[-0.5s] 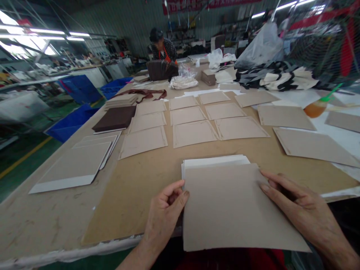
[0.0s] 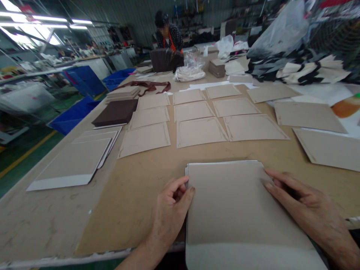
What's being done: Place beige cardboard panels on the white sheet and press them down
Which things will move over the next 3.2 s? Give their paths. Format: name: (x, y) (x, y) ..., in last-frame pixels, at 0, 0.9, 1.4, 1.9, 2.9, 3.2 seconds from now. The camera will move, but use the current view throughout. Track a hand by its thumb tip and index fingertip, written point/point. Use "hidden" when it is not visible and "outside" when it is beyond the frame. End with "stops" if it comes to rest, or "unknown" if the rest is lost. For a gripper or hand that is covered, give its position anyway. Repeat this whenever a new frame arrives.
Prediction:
white sheet: (245, 256) (245, 256) (245, 256) (245, 256) (245, 256) (256, 259)
right hand: (267, 183)/(263, 174) (266, 181)/(261, 172) (266, 180)/(260, 174) (266, 180)/(260, 173) (271, 173)/(260, 166) (264, 168)/(257, 163)

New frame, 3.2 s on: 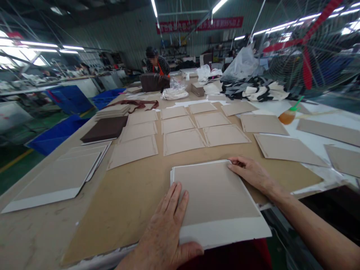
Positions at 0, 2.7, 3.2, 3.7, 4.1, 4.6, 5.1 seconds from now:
beige cardboard panel: (213, 191) (41, 197) stops
beige cardboard panel: (134, 151) (134, 151) (137, 152) (131, 153) (95, 152) (164, 172) (210, 190)
white sheet: (222, 230) (22, 229) stops
left hand: (200, 251)/(187, 194) (134, 165)/(132, 159) (137, 161)/(136, 154) (140, 165)/(138, 161) (85, 164)/(99, 177) (158, 197)/(164, 206) (144, 199)/(152, 183)

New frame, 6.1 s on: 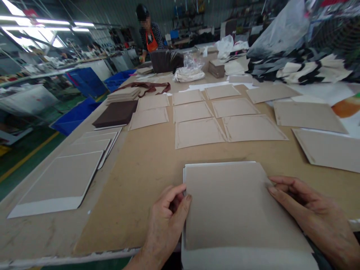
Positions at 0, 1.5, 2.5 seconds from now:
beige cardboard panel: (236, 206) (230, 198) (232, 200)
left hand: (189, 197)/(190, 188) (191, 193)/(188, 186) outside/(206, 204)
right hand: (269, 188)/(268, 183) (263, 182)/(259, 180) (263, 167)/(256, 161)

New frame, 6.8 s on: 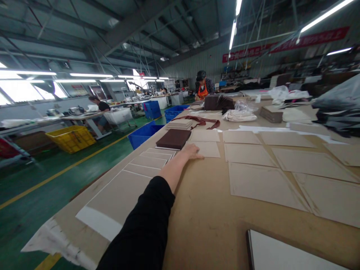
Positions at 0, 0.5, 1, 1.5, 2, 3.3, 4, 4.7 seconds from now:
beige cardboard panel: (205, 149) (202, 149) (216, 161) (323, 239) outside outside outside outside
left hand: (200, 155)/(199, 151) (205, 161)/(204, 157) (198, 172)/(196, 187) outside outside/(259, 236) outside/(258, 252) outside/(260, 258) outside/(251, 252)

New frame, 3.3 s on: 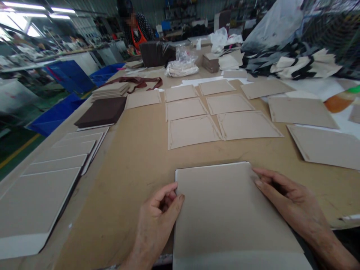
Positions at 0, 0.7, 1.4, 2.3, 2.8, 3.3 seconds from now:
beige cardboard panel: (228, 210) (227, 209) (222, 208) (227, 205) (228, 205) (243, 223)
white sheet: (242, 261) (242, 261) (242, 261) (242, 261) outside outside
left hand: (183, 196)/(179, 187) (183, 198)/(180, 190) (184, 196)/(176, 189) (210, 258)/(211, 215) outside/(208, 215) outside/(178, 218)
right hand: (257, 181)/(252, 172) (257, 184)/(256, 173) (255, 179)/(248, 172) (257, 193)/(248, 172) (253, 170)/(248, 165) (282, 169)/(286, 157)

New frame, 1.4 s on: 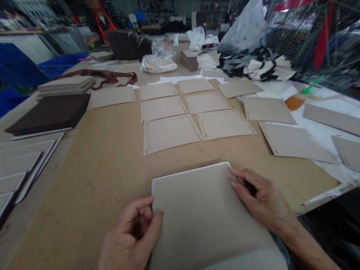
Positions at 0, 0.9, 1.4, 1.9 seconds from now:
beige cardboard panel: (204, 218) (209, 212) (210, 212) (224, 240)
white sheet: (250, 262) (250, 262) outside hidden
left hand: (161, 213)/(153, 203) outside/(193, 227) outside/(190, 228) outside/(147, 253)
right hand: (234, 181)/(227, 173) (236, 195)/(227, 173) (232, 171)/(227, 165) (258, 173)/(260, 158)

